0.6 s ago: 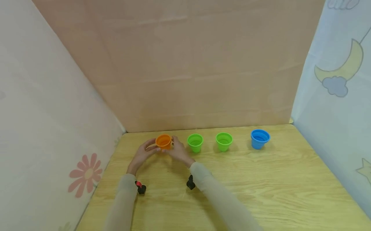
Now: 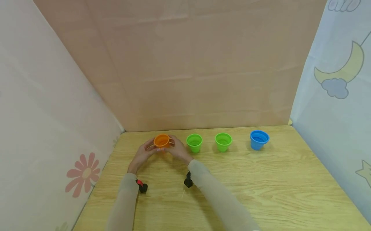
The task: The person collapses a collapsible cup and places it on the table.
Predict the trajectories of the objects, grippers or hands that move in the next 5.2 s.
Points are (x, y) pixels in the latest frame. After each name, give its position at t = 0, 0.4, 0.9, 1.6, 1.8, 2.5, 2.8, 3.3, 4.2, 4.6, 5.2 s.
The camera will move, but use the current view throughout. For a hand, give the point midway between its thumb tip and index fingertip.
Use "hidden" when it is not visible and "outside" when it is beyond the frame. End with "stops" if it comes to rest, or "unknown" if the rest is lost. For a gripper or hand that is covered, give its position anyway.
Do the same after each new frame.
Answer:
orange collapsible cup: (162, 142) (161, 143) (162, 146) (174, 152) (181, 152) (202, 153) (210, 153) (209, 157) (209, 161) (210, 165) (209, 166)
left hand: (160, 144) (160, 145) (160, 147) (173, 155) (180, 155) (201, 156) (208, 155) (209, 160) (209, 161) stops
right hand: (166, 142) (166, 143) (166, 147) (180, 154) (187, 154) (210, 155) (218, 156) (218, 159) (219, 161) stops

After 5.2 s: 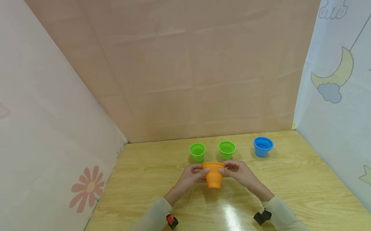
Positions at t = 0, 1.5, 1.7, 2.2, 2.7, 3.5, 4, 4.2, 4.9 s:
right hand: (223, 171) (222, 170) (221, 168) (221, 169) (221, 171) (221, 173) (220, 177) (219, 178) (220, 180)

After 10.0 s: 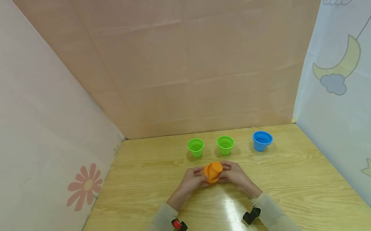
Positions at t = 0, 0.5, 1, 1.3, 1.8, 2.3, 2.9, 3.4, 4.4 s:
left hand: (212, 175) (213, 175) (206, 172) (205, 172) (208, 175) (206, 175) (203, 173) (205, 175) (208, 173)

